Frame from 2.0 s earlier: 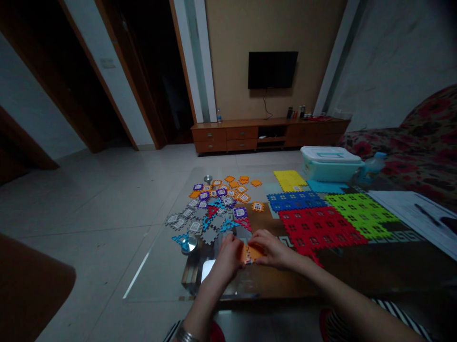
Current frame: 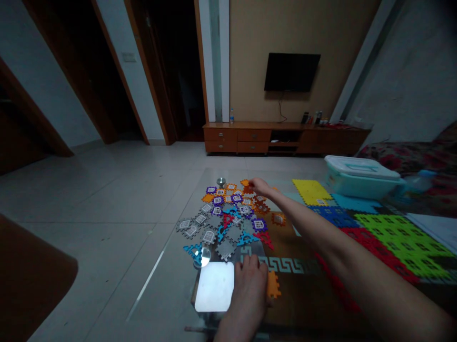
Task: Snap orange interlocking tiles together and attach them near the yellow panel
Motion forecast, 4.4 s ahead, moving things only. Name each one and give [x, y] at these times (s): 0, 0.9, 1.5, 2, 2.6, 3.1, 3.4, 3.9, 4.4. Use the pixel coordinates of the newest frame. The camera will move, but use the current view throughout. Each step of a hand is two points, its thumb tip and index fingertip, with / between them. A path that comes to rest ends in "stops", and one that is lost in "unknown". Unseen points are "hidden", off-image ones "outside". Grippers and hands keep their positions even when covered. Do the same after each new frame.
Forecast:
orange interlocking tile: [276, 191] [276, 191] [274, 190] [281, 217] [295, 271] [291, 271] [292, 273] [303, 269] [303, 269]
left hand: [276, 308]/[268, 277] [282, 297]/[275, 272] [284, 297]/[276, 267] [286, 299]/[276, 269] [282, 290]/[278, 261] [282, 288]/[281, 265] [282, 287]/[286, 264] [291, 290]/[292, 271] [297, 289]/[295, 270]

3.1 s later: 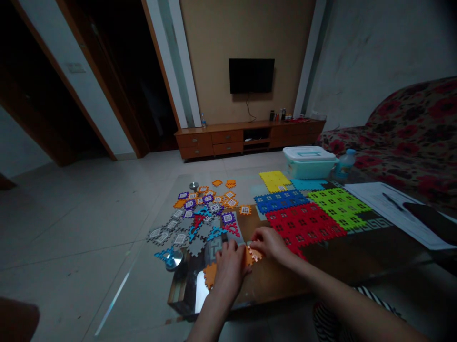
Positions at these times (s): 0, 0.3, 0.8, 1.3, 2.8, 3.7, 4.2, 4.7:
orange interlocking tile: [210, 275] [210, 275] [210, 275] [210, 275] [221, 262] [221, 255] stops
orange interlocking tile: [255, 254] [255, 254] [263, 242] stops
orange interlocking tile: [231, 185] [231, 185] [231, 185] [227, 187] [223, 286] [221, 270] hidden hidden
orange interlocking tile: [179, 204] [179, 204] [179, 204] [179, 204] [179, 204] [183, 203] [186, 192] [236, 244]
orange interlocking tile: [231, 181] [231, 181] [231, 181] [231, 181] [231, 181] [231, 181] [230, 182] [241, 177]
left hand: [247, 269]/[246, 250] [247, 269]/[250, 249] [255, 269]/[256, 253] [259, 266]/[259, 251] [211, 275]/[221, 263] [190, 202]/[183, 203] [185, 194]/[186, 190] [232, 252]/[246, 239]
right hand: [251, 246]/[253, 243] [251, 246]/[254, 244] [238, 196]/[236, 191] [222, 181]/[225, 178] [227, 292]/[224, 295] [249, 259]/[237, 251] [231, 182]/[229, 184] [244, 190]/[244, 193]

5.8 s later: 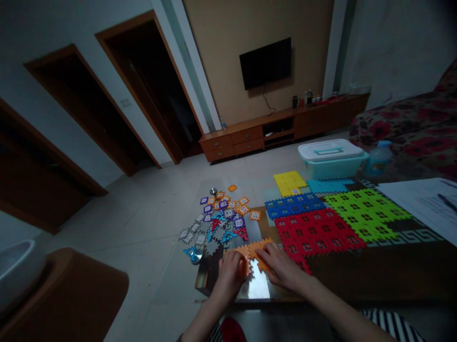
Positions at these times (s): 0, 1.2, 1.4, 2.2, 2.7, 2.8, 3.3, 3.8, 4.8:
orange interlocking tile: [263, 263] [261, 265] [262, 265] [261, 265] [261, 266] [260, 266] [260, 262] [256, 267] [253, 266]
left hand: [240, 274]/[246, 264] [243, 281]/[250, 268] [244, 282]/[250, 270] [242, 277]/[249, 275] [245, 279]/[249, 277] [241, 272]/[246, 269] [238, 265]/[236, 253] [240, 267]/[237, 255] [260, 277]/[253, 250]
right hand: [272, 270]/[256, 255] [273, 269]/[258, 261] [273, 269]/[258, 261] [272, 268]/[257, 260] [271, 271]/[254, 257] [271, 271]/[254, 255] [269, 267]/[253, 250] [268, 273]/[249, 261] [260, 268]/[254, 264]

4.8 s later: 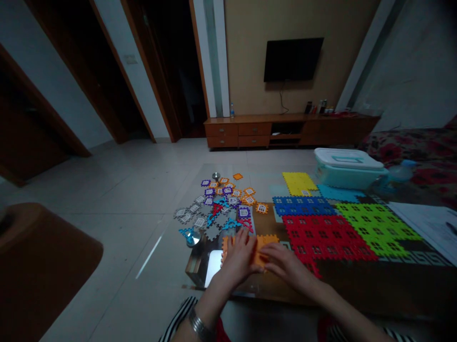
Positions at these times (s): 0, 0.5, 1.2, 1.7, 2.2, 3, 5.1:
orange interlocking tile: [226, 244] [226, 244] [226, 244] [226, 244] [226, 244] [226, 244] [239, 197]
orange interlocking tile: [261, 241] [261, 241] [261, 241] [261, 241] [261, 241] hidden [269, 199]
orange interlocking tile: [272, 240] [272, 240] [272, 240] [272, 240] [272, 240] hidden [281, 200]
orange interlocking tile: hidden [215, 264] [215, 264] [215, 264] [215, 264] hidden [251, 209]
orange interlocking tile: [260, 259] [252, 262] [252, 262] [252, 262] [252, 262] [255, 257] [279, 210]
orange interlocking tile: [238, 176] [245, 185] [257, 202] [264, 254] [261, 257] [260, 254] [274, 213]
joined orange tile panel: hidden hidden hidden hidden hidden [245, 249] [265, 205]
left hand: [262, 272]/[258, 243] [258, 261]/[259, 251] [247, 276]/[246, 247] [248, 270]/[249, 246] [249, 272]/[250, 245] [256, 272]/[254, 238] [252, 201]/[250, 201]

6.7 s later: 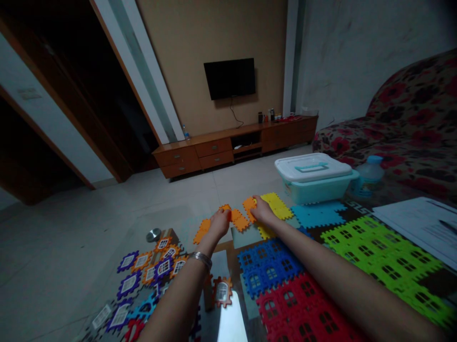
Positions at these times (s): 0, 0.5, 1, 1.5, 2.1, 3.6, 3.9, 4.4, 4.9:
joined orange tile panel: [230, 219] [224, 224] [221, 226] [221, 227] [221, 228] [217, 220] [218, 226] stops
left hand: [226, 218]/[231, 217] [223, 225]/[225, 224] [233, 236]/[234, 227] [237, 236]/[238, 231] [231, 238]/[231, 222] [204, 220]/[205, 222] [199, 222]/[198, 226] [208, 229]/[209, 218] [219, 231]/[219, 224]
right hand: [253, 211]/[252, 197] [238, 222]/[236, 209] [239, 221]/[237, 211] [236, 229]/[235, 225] [233, 237]/[234, 217] [226, 235]/[227, 221] [226, 235]/[228, 222] [226, 236]/[224, 227] [227, 234]/[223, 227]

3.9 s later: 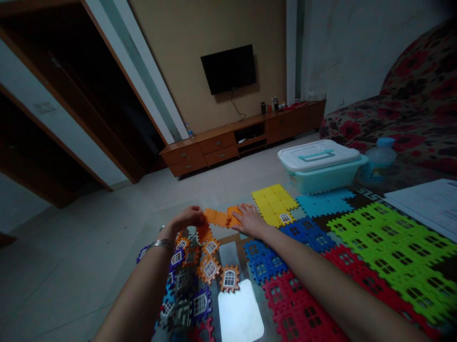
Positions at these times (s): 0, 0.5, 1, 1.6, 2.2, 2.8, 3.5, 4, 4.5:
left hand: [205, 215]/[205, 219] [215, 222]/[216, 211] [226, 224]/[225, 216] [226, 224]/[225, 215] [216, 220]/[218, 215] [210, 231]/[211, 224] unknown
right hand: [232, 227]/[233, 215] [232, 228]/[230, 220] [233, 226]/[229, 219] [233, 228]/[227, 224] [232, 229]/[225, 223] [233, 227]/[227, 222] [233, 227]/[227, 222] [233, 226]/[226, 222] [240, 219]/[232, 218]

